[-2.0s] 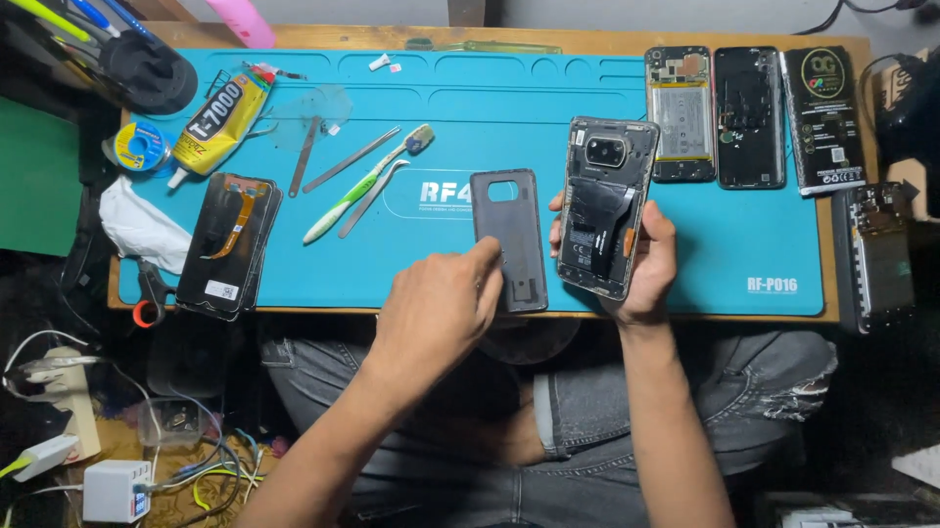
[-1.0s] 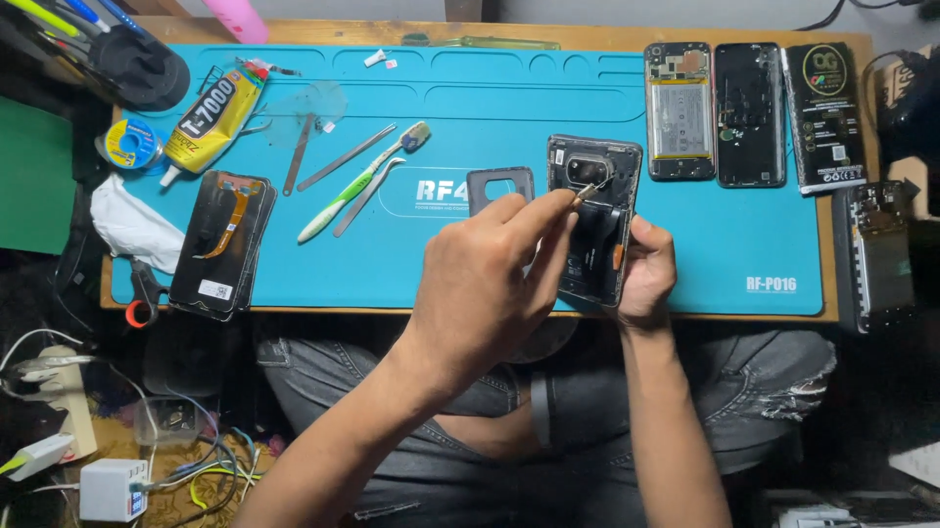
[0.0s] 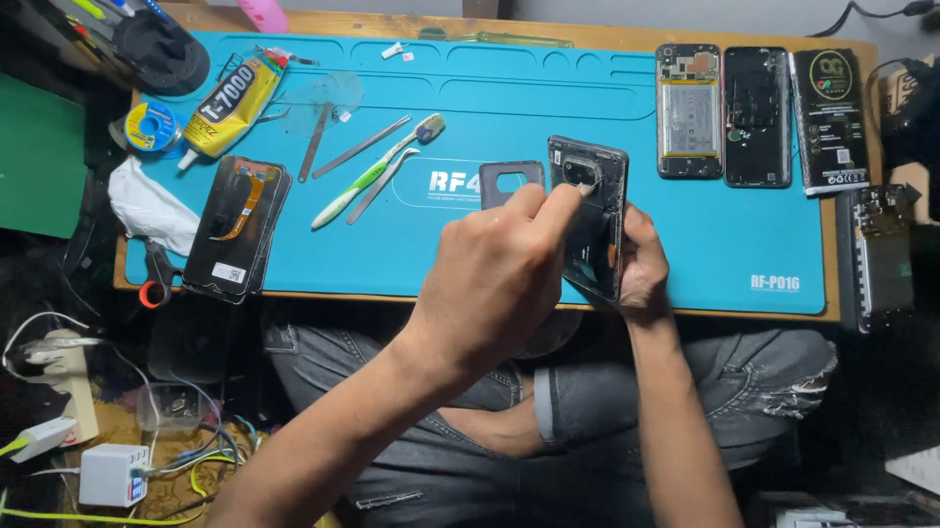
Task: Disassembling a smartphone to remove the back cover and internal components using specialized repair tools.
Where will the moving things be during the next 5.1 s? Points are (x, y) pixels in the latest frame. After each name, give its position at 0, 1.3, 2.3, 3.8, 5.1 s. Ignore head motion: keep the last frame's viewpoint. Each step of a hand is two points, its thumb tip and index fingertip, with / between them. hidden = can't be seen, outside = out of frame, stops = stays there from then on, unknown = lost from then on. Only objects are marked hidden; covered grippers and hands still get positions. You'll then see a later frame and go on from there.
black smartphone with exposed back and large camera module: (590, 220) (594, 220) (591, 220) (607, 204) (599, 227)
metal precision screwdriver: (555, 214) (560, 215) (559, 214) (479, 242) (537, 193)
left hand: (551, 231)/(560, 209) (570, 214)/(543, 234) (571, 223)/(550, 211) (489, 252)/(494, 196) (549, 186)/(559, 174)
right hand: (627, 215)/(592, 203) (635, 219)/(589, 195) (635, 216)/(593, 202) (664, 182)/(580, 167) (648, 201)/(574, 191)

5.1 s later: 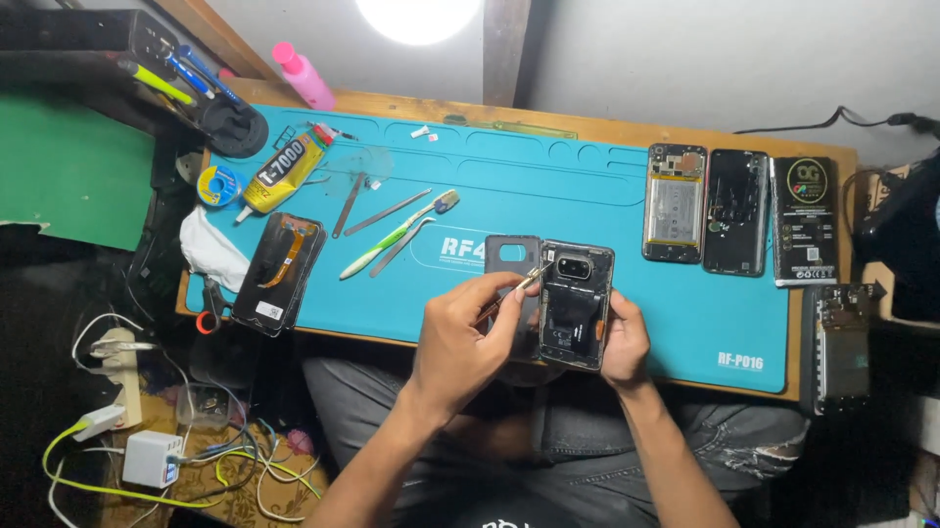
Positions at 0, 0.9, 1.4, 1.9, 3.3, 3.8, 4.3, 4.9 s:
metal precision screwdriver: (510, 298) (483, 300) (491, 298) (492, 293) (500, 295) stops
left hand: (519, 293)/(529, 284) (495, 299)/(502, 290) (498, 299)/(505, 289) (498, 294)/(507, 286) (499, 301)/(513, 290) (484, 306)/(526, 289) (491, 303)/(530, 293) (498, 307)/(517, 294)
right hand: (619, 289)/(557, 271) (603, 291)/(548, 274) (602, 289)/(548, 269) (601, 292)/(546, 273) (612, 290)/(552, 279) (608, 311)/(546, 291) (606, 305)/(544, 294) (601, 300)/(542, 288)

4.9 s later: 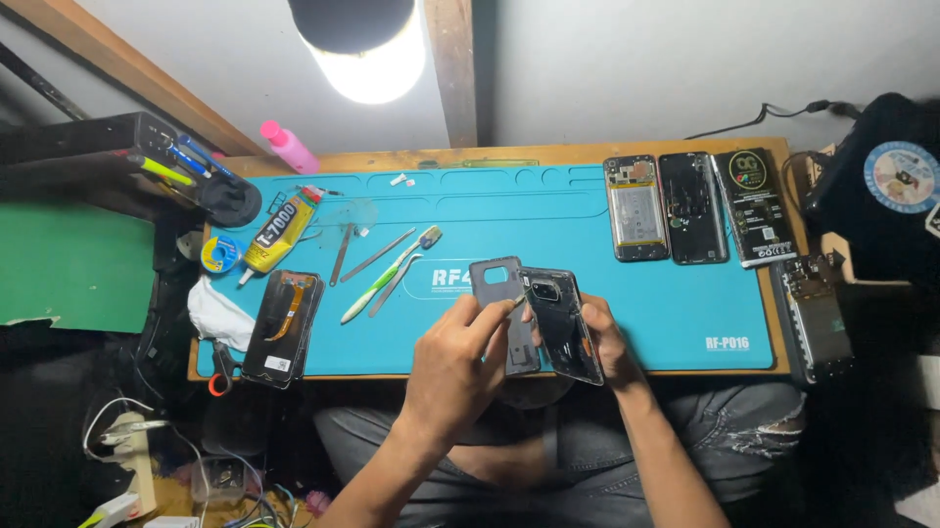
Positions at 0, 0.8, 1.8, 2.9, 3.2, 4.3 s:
black smartphone with exposed back and large camera module: (562, 324) (562, 325) (567, 304) stops
metal precision screwdriver: (502, 314) (500, 317) (498, 294) stops
left hand: (500, 325)/(515, 309) (495, 327)/(517, 308) (516, 293)/(508, 300) (514, 292)/(506, 290) (509, 285)/(501, 305) (514, 293)/(511, 292)
right hand: (589, 309)/(536, 309) (593, 301)/(539, 315) (597, 280)/(549, 293) (592, 283)/(544, 293) (591, 284)/(545, 294) (592, 277)/(544, 281)

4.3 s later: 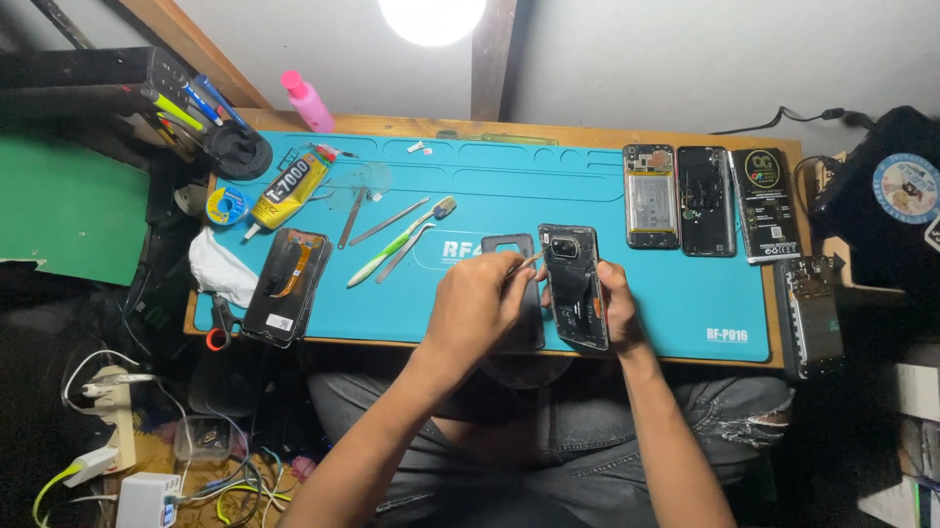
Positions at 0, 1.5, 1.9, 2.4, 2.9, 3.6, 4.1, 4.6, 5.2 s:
left hand: (530, 270)/(526, 270) (525, 252)/(531, 244) (522, 260)/(534, 244) (520, 257)/(526, 254) (523, 273)/(517, 249) (531, 274)/(517, 252) (522, 271)/(517, 257) (515, 274)/(512, 266) (496, 302)/(490, 305)
right hand: (606, 263)/(556, 264) (619, 249)/(559, 250) (615, 260)/(563, 259) (603, 270)/(560, 276) (601, 269)/(555, 283) (600, 271)/(556, 284) (602, 274)/(555, 285) (604, 268)/(555, 274) (618, 258)/(559, 254)

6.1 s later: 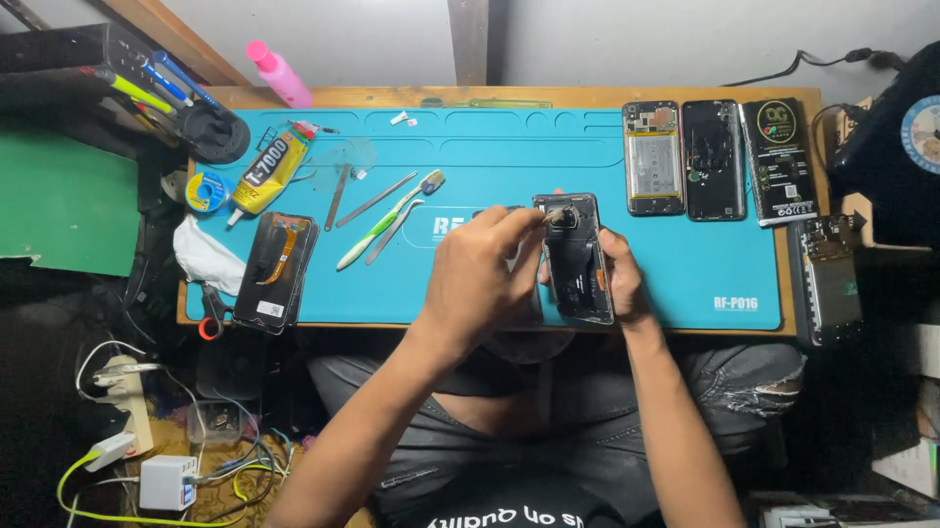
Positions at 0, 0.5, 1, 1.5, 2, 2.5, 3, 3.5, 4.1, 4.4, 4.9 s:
metal precision screwdriver: (524, 235) (528, 234) (526, 234) (524, 233) (516, 221) (519, 223) (480, 247) (527, 306) (631, 436) (660, 431) (706, 423)
left hand: (536, 235)/(547, 223) (536, 249)/(535, 221) (532, 245)/(530, 217) (535, 243)/(532, 220) (527, 229)/(520, 205) (528, 229)/(524, 220) (505, 251)/(506, 222) unknown
right hand: (606, 242)/(559, 230) (600, 237)/(560, 242) (601, 236)/(563, 239) (602, 235)/(560, 236) (587, 218)/(549, 231) (590, 221)/(548, 221) (604, 217)/(551, 215) (608, 221)/(564, 183) (596, 225)/(549, 191) (612, 218)/(556, 213) (616, 216)/(555, 211)

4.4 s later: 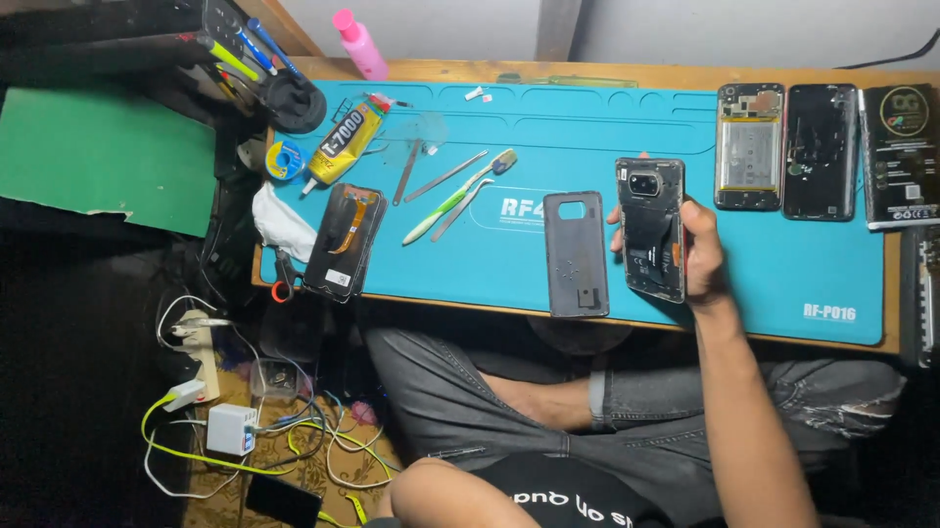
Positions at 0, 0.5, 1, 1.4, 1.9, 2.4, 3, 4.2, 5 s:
metal precision screwdriver: (749, 437) (800, 434) (596, 200) (594, 203) (598, 201) (596, 201) (504, 285) (478, 243) (487, 230)
right hand: (693, 201)/(627, 192) (700, 200)/(628, 191) (677, 201)/(629, 199) (680, 206)/(626, 200) (675, 211)/(625, 203) (673, 210)/(624, 205) (675, 209)/(616, 203) (683, 204)/(636, 158) (677, 202)/(611, 199)

